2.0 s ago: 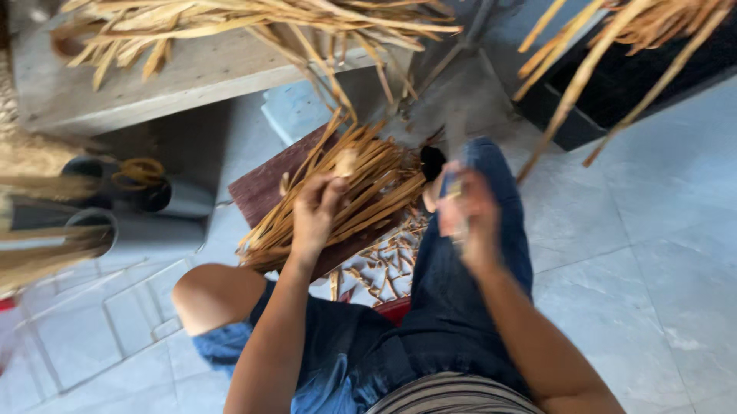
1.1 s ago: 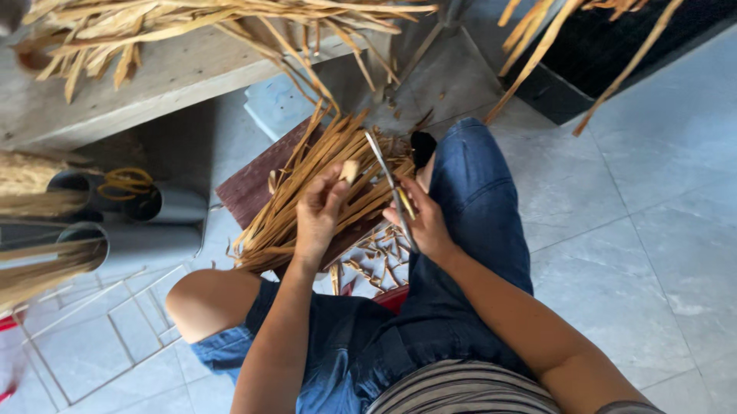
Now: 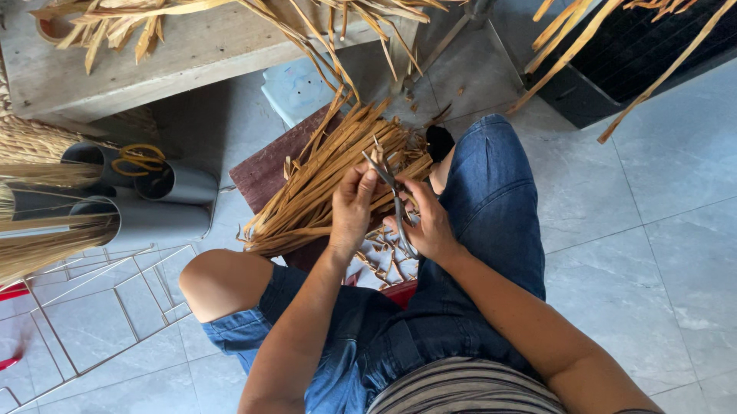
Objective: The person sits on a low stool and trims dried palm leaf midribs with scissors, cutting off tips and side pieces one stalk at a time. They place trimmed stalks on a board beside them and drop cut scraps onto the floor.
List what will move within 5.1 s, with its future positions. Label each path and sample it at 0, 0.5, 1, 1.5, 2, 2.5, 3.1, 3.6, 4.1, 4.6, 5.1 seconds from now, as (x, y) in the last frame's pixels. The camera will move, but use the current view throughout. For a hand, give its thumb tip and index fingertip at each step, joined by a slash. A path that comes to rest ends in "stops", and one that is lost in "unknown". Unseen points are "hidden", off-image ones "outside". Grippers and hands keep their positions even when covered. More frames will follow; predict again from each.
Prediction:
metal scissors: (394, 191) (398, 189) (431, 173) (450, 168) (423, 177) (411, 184) (413, 188) (411, 187) (413, 190) (412, 190) (436, 175)
bunch of dried palm stalks: (375, 161) (383, 167) (367, 168) (379, 189) (359, 178) (360, 166) (382, 183) (388, 185) (390, 187) (388, 185) (380, 177)
left hand: (371, 172)/(379, 167) (382, 175)/(390, 167) (378, 174)/(372, 171) (389, 202)/(381, 192) (372, 180)/(378, 167) (376, 175)/(376, 171) (393, 189)/(396, 179) (403, 194)/(398, 157) (402, 196)/(402, 171) (398, 195)/(399, 175) (387, 186)/(387, 178)
right hand: (384, 221)/(399, 177) (386, 217)/(398, 178) (413, 195)/(419, 175) (435, 176)/(433, 165) (412, 194)/(416, 170) (398, 209)/(405, 175) (400, 207)/(412, 173) (396, 207)/(408, 170) (399, 208)/(403, 184) (398, 208)/(406, 179) (420, 188)/(421, 178)

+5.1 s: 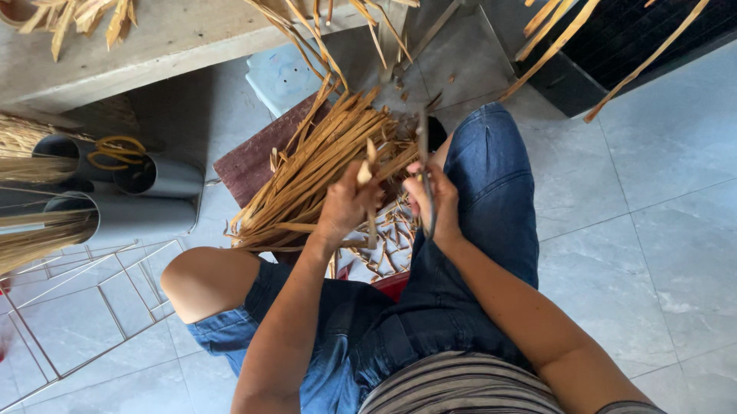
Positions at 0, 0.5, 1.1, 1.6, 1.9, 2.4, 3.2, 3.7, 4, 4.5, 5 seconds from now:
metal scissors: (425, 170) (442, 163) (445, 161) (412, 176) (405, 179) (407, 181) (408, 176) (400, 195) (403, 193) (404, 185) (434, 164)
bunch of dried palm stalks: (367, 173) (374, 177) (363, 164) (373, 172) (371, 166) (362, 162) (336, 171) (360, 174) (372, 172) (373, 172) (346, 166)
left hand: (375, 181)/(374, 173) (373, 190)/(363, 179) (363, 178)/(356, 172) (371, 187)/(373, 182) (376, 169)/(380, 168) (374, 169)/(368, 159) (334, 160)/(344, 158) (366, 171)/(372, 165) (382, 177)/(382, 166) (381, 171)/(386, 169) (363, 172)/(355, 172)
right hand: (408, 183)/(410, 172) (428, 167)/(422, 163) (429, 168)/(425, 160) (394, 191)/(405, 166) (390, 195)/(409, 165) (389, 197)/(402, 167) (390, 199)/(401, 166) (382, 213)/(391, 170) (386, 206)/(392, 172) (388, 202)/(391, 183) (423, 172)/(416, 172)

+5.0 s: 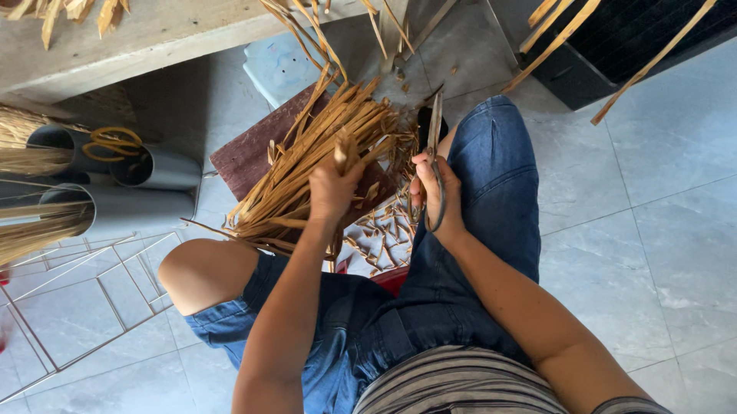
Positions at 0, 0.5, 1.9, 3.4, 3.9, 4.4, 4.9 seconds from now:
metal scissors: (433, 156) (432, 160) (409, 175) (429, 160) (407, 174) (408, 171) (416, 168)
bunch of dried palm stalks: (343, 159) (349, 154) (365, 161) (356, 157) (336, 154) (355, 160) (319, 145)
left hand: (360, 165)/(352, 164) (361, 162)/(355, 157) (376, 168)/(378, 161) (365, 167)/(355, 161) (355, 162)/(351, 157) (372, 171)/(373, 167) (332, 150)/(323, 151)
right hand: (421, 165)/(414, 164) (418, 165)/(413, 162) (388, 185)/(398, 161) (413, 167)/(410, 164) (391, 188)/(394, 170) (393, 186)/(395, 175) (405, 174)/(400, 170)

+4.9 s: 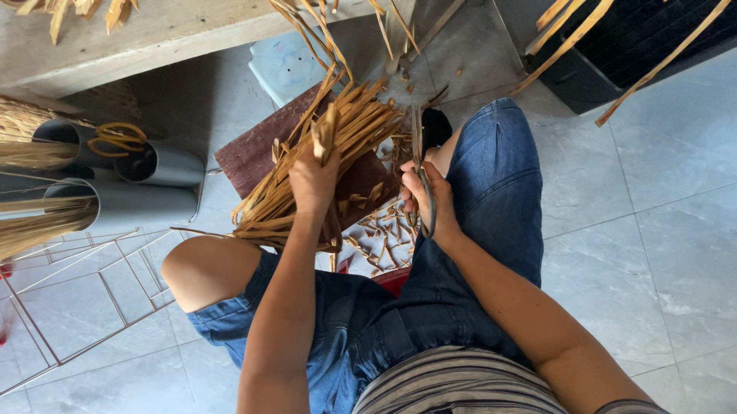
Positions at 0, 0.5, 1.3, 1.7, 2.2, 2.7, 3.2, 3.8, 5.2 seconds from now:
metal scissors: (419, 168) (420, 166) (405, 176) (403, 179) (406, 176) (429, 162) (427, 162) (418, 168) (404, 179)
bunch of dried palm stalks: (322, 144) (324, 140) (358, 150) (353, 157) (368, 164) (338, 148) (348, 151) (351, 157) (366, 160)
left hand: (335, 149)/(327, 149) (337, 150)/(328, 147) (367, 159)/(357, 150) (365, 167)/(367, 161) (384, 175)/(380, 161) (363, 160)/(352, 151) (352, 162)/(342, 152) (358, 167)/(350, 157) (376, 171)/(376, 160)
right hand: (408, 173)/(403, 170) (405, 175)/(404, 167) (390, 193)/(394, 168) (385, 197)/(395, 165) (387, 192)/(399, 167) (411, 173)/(413, 165) (412, 171)/(411, 168) (400, 176)/(402, 165) (384, 194)/(395, 165)

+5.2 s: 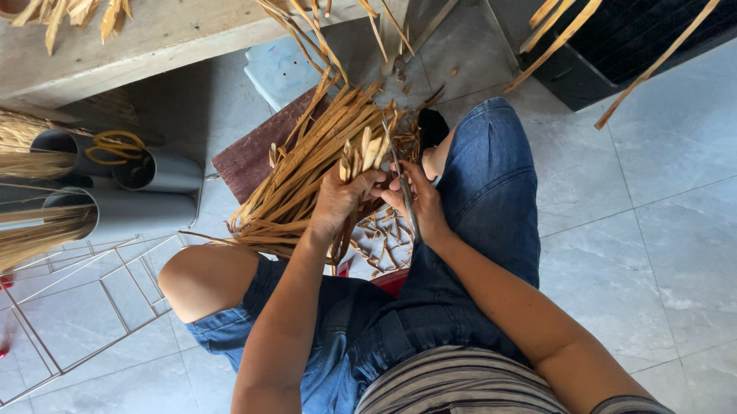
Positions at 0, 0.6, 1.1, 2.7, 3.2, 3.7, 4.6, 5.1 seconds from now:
metal scissors: (402, 179) (409, 175) (339, 174) (330, 139) (331, 153) (395, 149) (392, 168) (381, 169)
bunch of dried palm stalks: (364, 161) (365, 157) (287, 173) hidden outside hidden hidden hidden
left hand: (374, 172)/(375, 161) (376, 172)/(376, 159) (300, 168)/(306, 156) unknown
right hand: (383, 194)/(393, 166) (391, 188)/(395, 178) (357, 198)/(347, 165) (345, 165)/(333, 128) (346, 180)/(334, 140) (390, 174)/(398, 141) (381, 197)/(391, 154) (369, 200)/(385, 153)

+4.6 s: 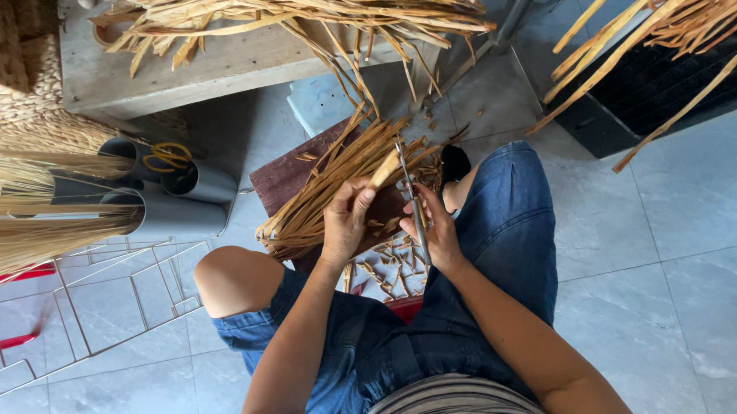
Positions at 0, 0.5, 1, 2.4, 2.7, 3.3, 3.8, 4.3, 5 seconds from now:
metal scissors: (412, 198) (403, 198) (406, 196) (420, 191) (433, 195) (424, 200) (432, 190) (416, 200) (412, 206)
bunch of dried palm stalks: (382, 175) (383, 180) (391, 179) (373, 175) (401, 177) (342, 165) (365, 151) (381, 177) (377, 179)
left hand: (370, 191)/(372, 185) (374, 188)/(386, 192) (385, 193)/(392, 196) (381, 199)/(371, 188) (395, 190)/(390, 183) (346, 175)/(342, 164) (370, 168)/(369, 160) (384, 195)/(376, 179) (384, 196)/(385, 193)
right hand: (401, 223)/(413, 186) (389, 225)/(408, 184) (395, 222)/(410, 189) (405, 203)/(411, 181) (415, 192)/(418, 177) (415, 179)/(416, 180) (418, 192)/(421, 174) (401, 219)/(415, 188) (395, 227)/(414, 192)

